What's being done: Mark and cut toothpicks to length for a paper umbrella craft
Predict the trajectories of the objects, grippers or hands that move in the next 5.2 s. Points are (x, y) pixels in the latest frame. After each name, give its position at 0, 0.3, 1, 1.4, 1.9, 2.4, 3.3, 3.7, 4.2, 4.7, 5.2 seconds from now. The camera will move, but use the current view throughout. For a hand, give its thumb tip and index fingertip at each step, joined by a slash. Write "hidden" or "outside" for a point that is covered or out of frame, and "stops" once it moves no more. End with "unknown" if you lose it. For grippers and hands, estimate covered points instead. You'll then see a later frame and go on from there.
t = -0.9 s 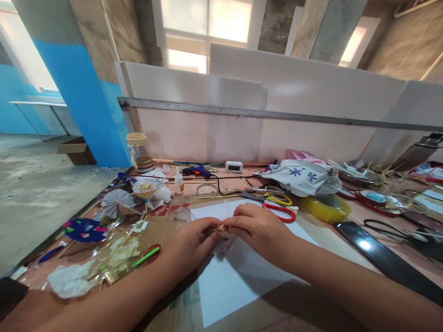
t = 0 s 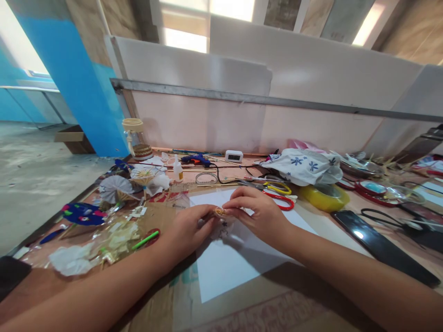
right hand: (227, 208)/(222, 210) (227, 205)/(227, 210) (226, 206)/(224, 209) (228, 204)/(228, 208) (226, 206)/(230, 210) (244, 183)/(246, 193) (230, 215)/(224, 213) (233, 205)/(230, 208) (237, 188)/(241, 203) (232, 197)/(231, 207) (230, 195)/(230, 207)

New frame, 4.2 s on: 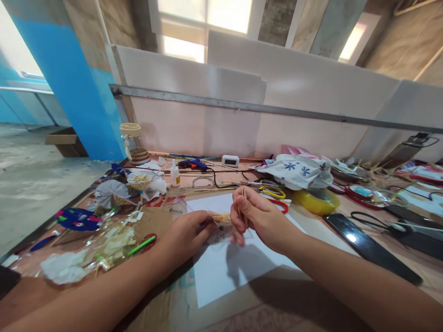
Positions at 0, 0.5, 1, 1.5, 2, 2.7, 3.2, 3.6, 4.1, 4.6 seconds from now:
small bunch of toothpicks: (245, 207) (239, 202) (240, 200) (241, 201) (242, 202) (240, 199) (240, 196) (239, 200) (247, 210) (245, 214)
right hand: (234, 193)/(237, 207) (229, 201)/(228, 211) (227, 199)/(227, 211) (232, 196)/(222, 202) (231, 196)/(226, 203) (230, 197)/(220, 182) (230, 196)/(219, 184) (233, 197)/(219, 194) (231, 213)/(225, 218) (232, 221)/(233, 225)

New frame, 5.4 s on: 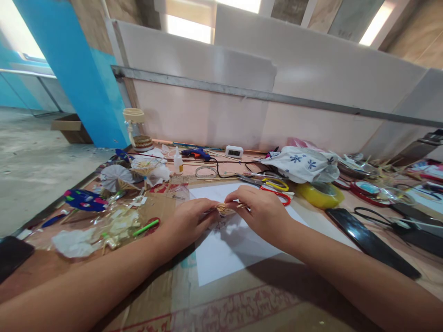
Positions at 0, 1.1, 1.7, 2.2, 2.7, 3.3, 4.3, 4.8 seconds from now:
clear bag of toothpicks: (226, 209) (224, 209) (223, 209) (218, 206) (216, 218) (211, 220) (228, 214) (225, 212)
small bunch of toothpicks: (244, 207) (246, 192) (246, 194) (237, 197) (233, 197) (229, 208) (236, 211) (238, 213)
left hand: (216, 214)/(220, 214) (214, 211)/(219, 213) (216, 213)/(220, 215) (211, 210)/(215, 212) (219, 210)/(220, 189) (223, 204)/(225, 209) (216, 219)/(225, 214) (217, 217)/(222, 213)
right hand: (229, 203)/(226, 205) (232, 187)/(226, 183) (232, 197)/(223, 203) (229, 202)/(218, 201) (222, 199)/(215, 201) (218, 209)/(212, 216) (233, 199)/(227, 210) (234, 210)/(233, 212)

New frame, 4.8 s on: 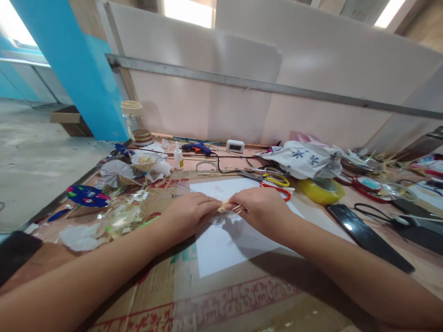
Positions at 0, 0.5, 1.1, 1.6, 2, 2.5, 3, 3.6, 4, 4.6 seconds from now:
clear bag of toothpicks: (225, 207) (222, 209) (225, 204) (221, 207) (221, 211) (224, 204) (221, 199) (215, 192) (209, 197) (219, 191)
small bunch of toothpicks: (237, 208) (232, 215) (247, 188) (229, 218) (226, 216) (249, 182) (252, 187) (248, 189) stops
left hand: (217, 212)/(222, 209) (216, 212)/(222, 210) (214, 209)/(219, 204) (214, 212)/(221, 211) (215, 211)/(219, 211) (214, 210)/(217, 207) (206, 203)/(211, 201) (203, 192)/(207, 193) stops
right hand: (234, 205)/(232, 208) (230, 209)/(226, 211) (237, 175)/(241, 186) (232, 212)/(227, 213) (231, 209)/(225, 211) (241, 169)/(242, 181) (235, 181)/(228, 184) (235, 188)/(221, 184) (232, 189)/(221, 184) (231, 194)/(228, 185)

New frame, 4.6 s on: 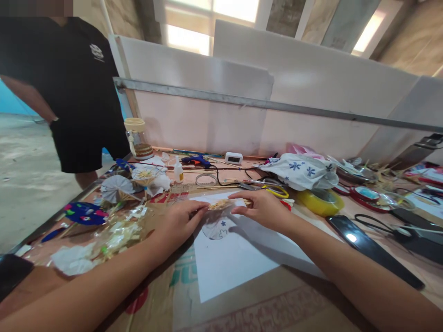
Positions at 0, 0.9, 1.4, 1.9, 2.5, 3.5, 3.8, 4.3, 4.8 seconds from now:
clear bag of toothpicks: (220, 206) (249, 154) (249, 158) stops
small bunch of toothpicks: (248, 202) (246, 175) (245, 163) (230, 218) hidden (219, 208) (211, 204) (202, 204) (203, 203)
left hand: (205, 210)/(210, 209) (207, 212)/(212, 207) (208, 212)/(213, 208) (225, 235)/(224, 224) (224, 235)/(217, 243) (222, 220)/(224, 228) (213, 211)/(216, 215) (207, 211)/(209, 214) (206, 211)/(209, 214)
right hand: (232, 208)/(228, 198) (252, 154)/(256, 150) (242, 151)/(238, 164) (229, 196)/(228, 220) (222, 210)/(223, 238) (218, 211)/(211, 202) (215, 212)/(209, 209) (204, 208)/(202, 211) (202, 208)/(202, 209)

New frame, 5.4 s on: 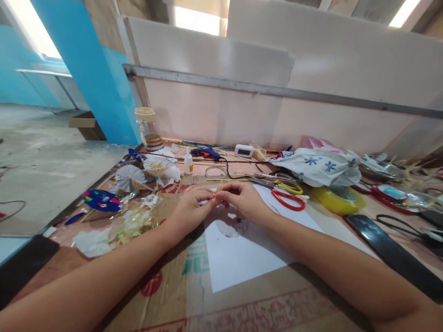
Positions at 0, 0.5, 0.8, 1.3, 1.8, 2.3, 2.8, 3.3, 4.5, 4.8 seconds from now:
single toothpick: hidden hidden hidden hidden hidden (228, 196) (242, 181) (252, 190) hidden hidden
white floral paper umbrella canopy: (230, 222) (230, 222) (230, 222) (230, 222) (230, 222) (230, 222) (230, 222) (260, 214) hidden hidden
left hand: (221, 199)/(223, 209) (223, 200)/(224, 212) (223, 200)/(225, 210) (223, 200)/(225, 209) (223, 205)/(223, 213) (210, 214)/(212, 213) (217, 242)/(221, 236) (257, 237)/(256, 218) (227, 208)/(228, 208) (225, 209)/(226, 212)
right hand: (217, 195)/(219, 198) (216, 195)/(217, 198) (216, 191)/(222, 199) (216, 192)/(222, 197) (216, 200)/(219, 204) (224, 189)/(228, 193) (241, 170)/(244, 177) (250, 181)/(252, 188) (227, 206)/(224, 209) (227, 207)/(226, 208)

